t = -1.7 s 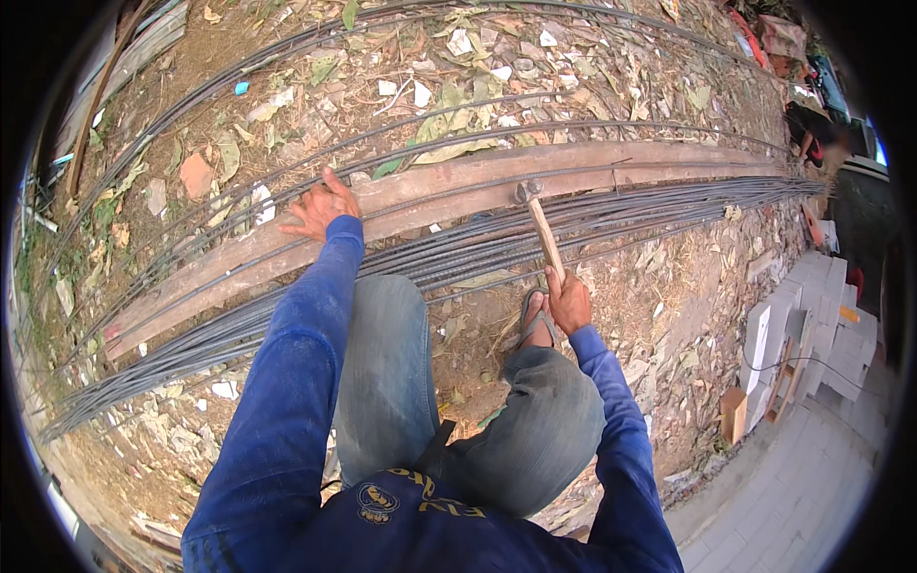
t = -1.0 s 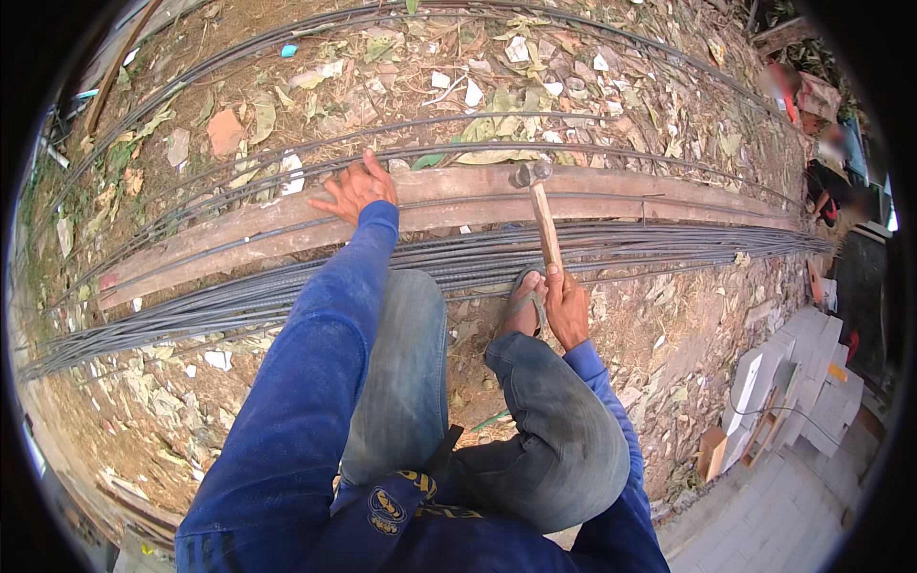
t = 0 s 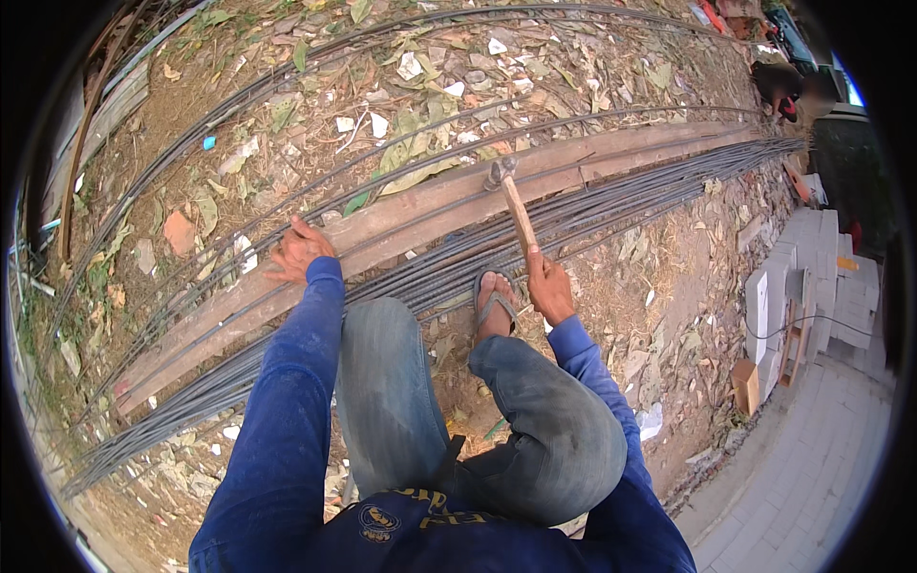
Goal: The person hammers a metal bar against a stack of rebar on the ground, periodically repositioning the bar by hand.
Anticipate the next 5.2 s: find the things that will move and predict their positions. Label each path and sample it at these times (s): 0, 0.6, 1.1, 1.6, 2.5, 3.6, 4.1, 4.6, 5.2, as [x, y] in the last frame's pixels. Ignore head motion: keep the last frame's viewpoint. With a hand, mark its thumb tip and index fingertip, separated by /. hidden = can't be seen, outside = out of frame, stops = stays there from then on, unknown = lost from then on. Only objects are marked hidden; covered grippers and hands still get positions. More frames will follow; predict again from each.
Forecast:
wooden-handled hammer: [519, 215] [488, 227] [571, 334] [590, 244] [597, 350] [591, 329] hidden hidden hidden
long steel rebar rod: [418, 218] [409, 228] [425, 220] [426, 231] [496, 196] [456, 110] [386, 217] [377, 179] [281, 290]
left hand: [302, 215]/[302, 233] [302, 216]/[301, 230] [309, 212]/[300, 221] [366, 204]/[352, 216] [388, 238]/[379, 229] [354, 181]/[337, 185] [402, 225]/[379, 224] [391, 179]/[316, 149] [112, 364]/[128, 352]
right hand: [541, 255]/[537, 274] [519, 268]/[524, 285] [567, 361]/[556, 382] [598, 296]/[575, 309] [578, 365]/[593, 371] [573, 370]/[589, 371] [556, 271]/[576, 232] [561, 147]/[583, 126] [580, 182]/[595, 165]

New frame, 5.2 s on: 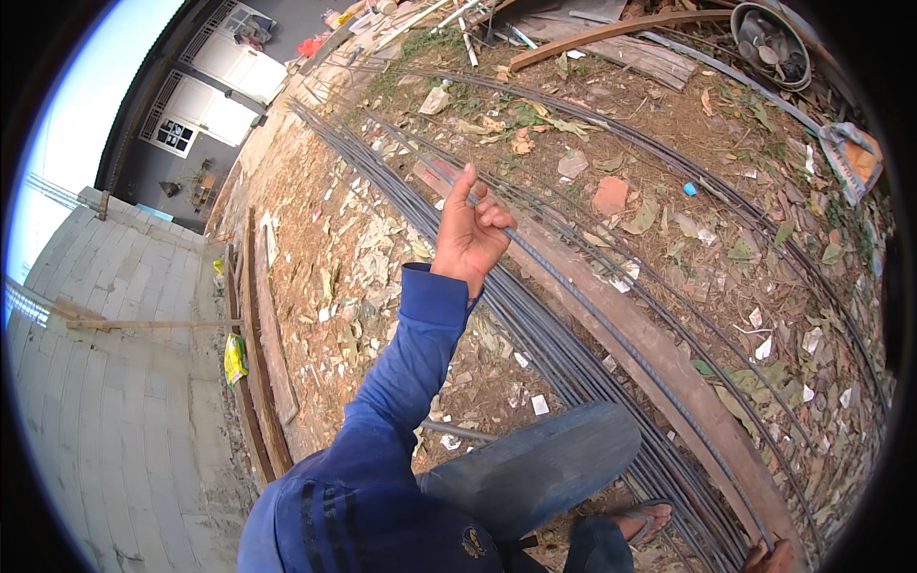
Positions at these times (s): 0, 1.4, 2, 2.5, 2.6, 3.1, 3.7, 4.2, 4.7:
long steel rebar rod: [630, 351] [738, 418] [733, 410] [769, 476] [748, 485] [723, 471] [698, 493] [697, 458] [699, 453]
left hand: [486, 177]/[499, 192] [643, 314]/[640, 278] [654, 322]/[640, 313] [658, 320]/[633, 307] [644, 336]/[618, 323] [633, 359]/[617, 352] [615, 375]/[599, 367] [627, 367]/[615, 357] [676, 374]/[681, 346]
right hand: [757, 537]/[772, 539] [739, 419]/[758, 417] [743, 427]/[750, 437] [772, 499]/[784, 504] [753, 510]/[764, 516] [729, 489]/[738, 494] [707, 514]/[717, 520] [713, 477]/[721, 479] [715, 480]/[726, 482]

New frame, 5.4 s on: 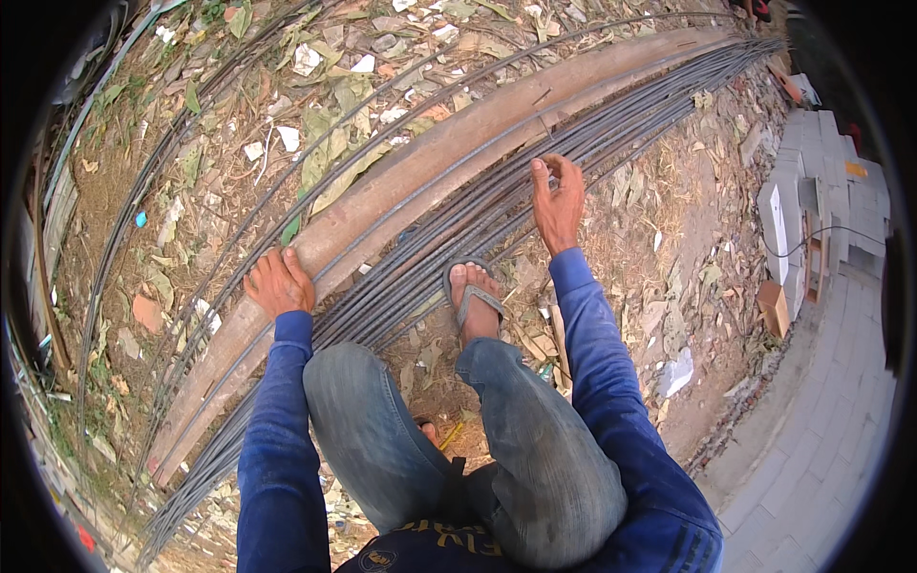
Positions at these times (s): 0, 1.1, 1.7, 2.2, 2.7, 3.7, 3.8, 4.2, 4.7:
wooden-handled hammer: [559, 337] [559, 337] [559, 337] [559, 337] [563, 333] [666, 177] [513, 181] hidden hidden
long steel rebar rod: [408, 201] [421, 194] [409, 181] [404, 194] [397, 199] [402, 197] [396, 203] [387, 208] [381, 210]
left hand: [289, 250]/[279, 250] [290, 253]/[275, 249] [278, 250]/[267, 244] [289, 239]/[283, 236] [295, 239]/[286, 232] [297, 227]/[280, 218] [294, 224]/[275, 212] [293, 230]/[274, 219] [287, 235]/[265, 224]
right hand: [536, 163]/[545, 160] [565, 319]/[565, 322] [481, 126]/[468, 142] [482, 132]/[479, 153] [553, 360]/[583, 347] [615, 212]/[603, 186] [526, 220]/[536, 223] unknown

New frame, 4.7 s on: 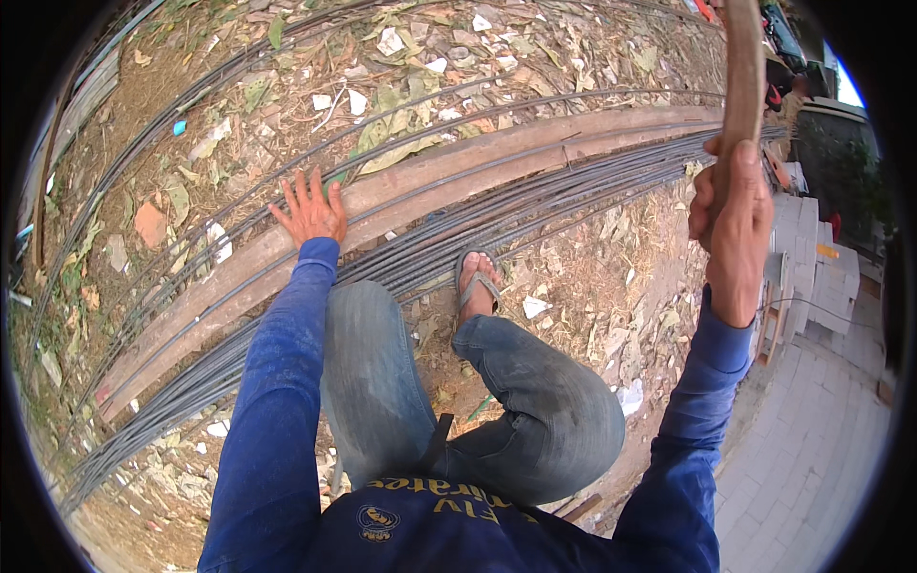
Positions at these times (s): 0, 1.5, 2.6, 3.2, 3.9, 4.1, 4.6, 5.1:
wooden-handled hammer: [742, 86] [703, 178] [746, 184] [667, 131] [651, 175] [639, 182] [555, 188] [549, 313]
long steel rebar rod: [423, 189] [426, 189] [454, 177] [457, 183] [454, 185] [460, 184] [432, 192] [460, 183]
left hand: [333, 184]/[312, 169] [336, 177]/[316, 162] [324, 183]/[309, 173] [320, 188]/[305, 179] [322, 187]/[309, 179] [328, 187]/[316, 183] [322, 180]/[310, 175] [343, 236]/[333, 218]
right hand: [744, 139]/[702, 147] [636, 212]/[630, 208] [723, 212]/[708, 212] [667, 159]/[663, 173] [636, 209]/[637, 214] [634, 211]/[634, 221] [555, 234]/[558, 239] [561, 351]/[573, 344]

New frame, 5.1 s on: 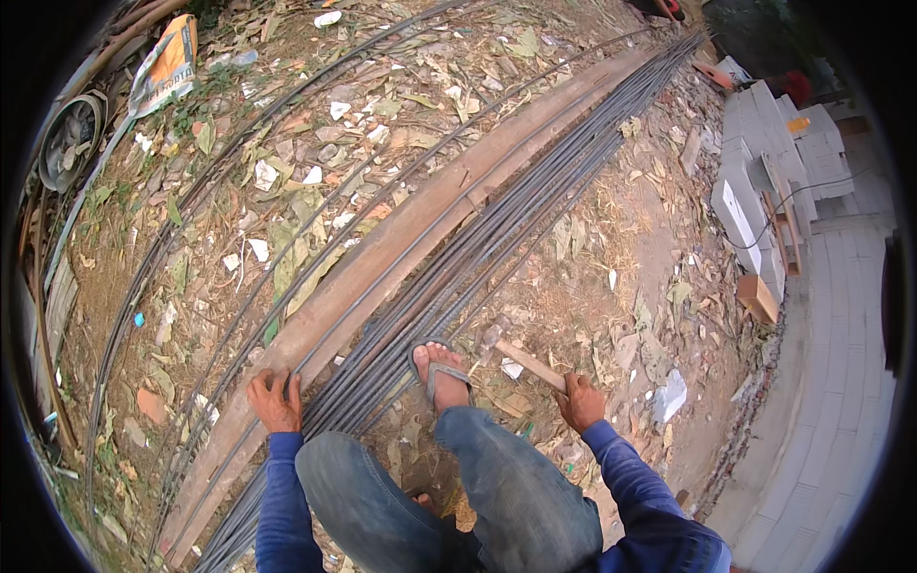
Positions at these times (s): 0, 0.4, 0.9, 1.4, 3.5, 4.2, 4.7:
wooden-handled hammer: [529, 362] [512, 366] [526, 358] [532, 339] [502, 335] hidden hidden
long steel rebar rod: [375, 284] [391, 293] [277, 193] [304, 269] stops
left hand: [292, 380]/[277, 368] [296, 398]/[289, 396] [180, 351]/[177, 352] [290, 343]/[260, 322] [241, 359]/[230, 365] [248, 360]/[237, 364] [221, 395]/[201, 384]
right hand: [558, 394]/[568, 381] [524, 396]/[541, 380] [535, 387]/[554, 372] [534, 368]/[550, 348] [522, 346]/[525, 339] [528, 346]/[530, 343] [481, 316]/[483, 313]

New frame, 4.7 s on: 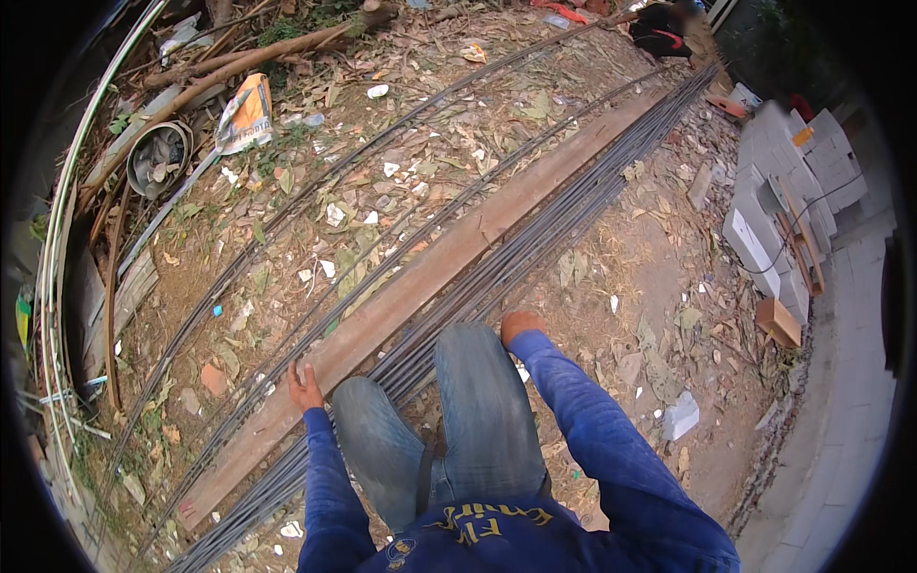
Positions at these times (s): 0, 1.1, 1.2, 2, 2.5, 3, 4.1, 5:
wooden-handled hammer: hidden hidden hidden hidden [539, 341] [515, 352] [531, 350] hidden
left hand: [305, 365]/[289, 357] [367, 407]/[394, 395] [370, 407]/[397, 394] [316, 387]/[320, 384] [335, 337]/[313, 336] [342, 339]/[317, 341] [347, 334]/[328, 340] [354, 331]/[333, 333]
right hand: [508, 328]/[511, 328] [512, 329]/[521, 325] [513, 329]/[522, 325] [521, 338]/[535, 330] [535, 350]/[537, 347] [524, 359]/[526, 358] [531, 353]/[536, 350] [348, 247]/[352, 230]

